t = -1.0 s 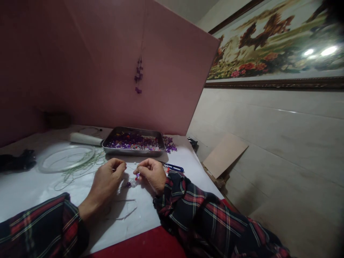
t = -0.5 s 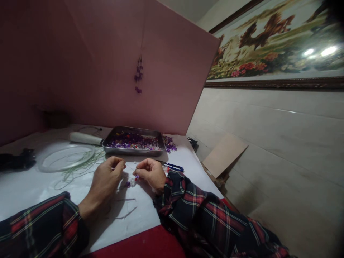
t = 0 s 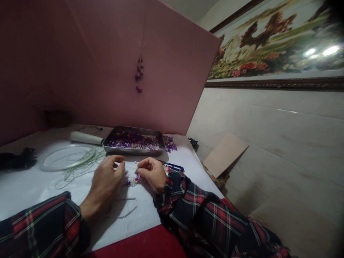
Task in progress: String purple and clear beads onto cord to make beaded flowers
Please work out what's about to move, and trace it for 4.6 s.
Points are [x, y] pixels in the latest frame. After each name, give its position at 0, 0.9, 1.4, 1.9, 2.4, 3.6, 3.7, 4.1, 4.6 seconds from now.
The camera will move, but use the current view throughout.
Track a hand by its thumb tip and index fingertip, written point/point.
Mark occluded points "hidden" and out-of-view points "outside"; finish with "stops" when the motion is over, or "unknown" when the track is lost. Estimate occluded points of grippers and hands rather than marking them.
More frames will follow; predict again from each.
left hand: [124, 163]/[125, 161] [137, 168]/[137, 172] [135, 166]/[135, 170] [136, 167]/[135, 171] [137, 167]/[135, 170] [137, 168]/[135, 172] [136, 167]/[135, 173] [136, 168]/[136, 171] [135, 171]/[135, 174]

